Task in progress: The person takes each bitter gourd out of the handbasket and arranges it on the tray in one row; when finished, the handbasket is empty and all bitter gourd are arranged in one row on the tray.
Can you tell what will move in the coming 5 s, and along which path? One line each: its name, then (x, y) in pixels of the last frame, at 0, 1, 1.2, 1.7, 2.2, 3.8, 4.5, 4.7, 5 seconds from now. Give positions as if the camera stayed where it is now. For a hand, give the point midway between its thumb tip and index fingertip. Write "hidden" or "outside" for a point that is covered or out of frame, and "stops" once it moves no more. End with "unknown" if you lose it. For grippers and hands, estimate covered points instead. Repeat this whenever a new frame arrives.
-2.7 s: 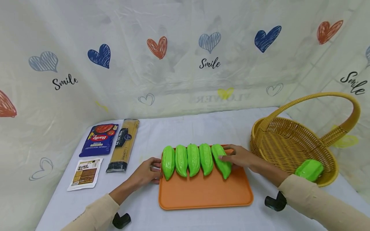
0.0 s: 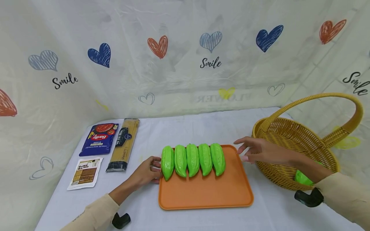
green bitter gourd: (306, 175) (306, 175) (310, 173) (307, 170) (300, 168) (297, 167) (291, 161) (289, 159) (289, 156)
right hand: (244, 152) (294, 145) (300, 146) (294, 143) (291, 142) (291, 155) (286, 147) (285, 145) (285, 142)

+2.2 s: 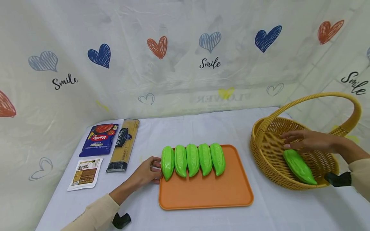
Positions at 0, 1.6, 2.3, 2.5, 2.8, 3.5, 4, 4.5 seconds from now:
green bitter gourd: (299, 167) (297, 166) (291, 160) (288, 158) (289, 156) (292, 154) (290, 157) (291, 161)
right hand: (290, 141) (291, 155) (285, 147) (285, 144) (285, 141) (285, 138) (285, 143) (286, 146)

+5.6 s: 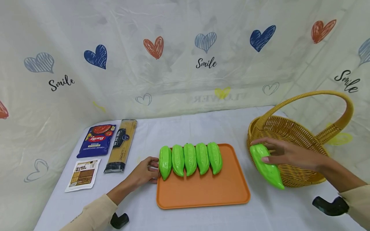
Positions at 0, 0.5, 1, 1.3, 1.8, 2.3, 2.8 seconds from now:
green bitter gourd: (267, 166) (253, 164) (240, 162) (235, 163) (231, 161) (228, 156) (228, 156)
right hand: (263, 152) (251, 151) (240, 152) (234, 153) (232, 150) (230, 147) (228, 147)

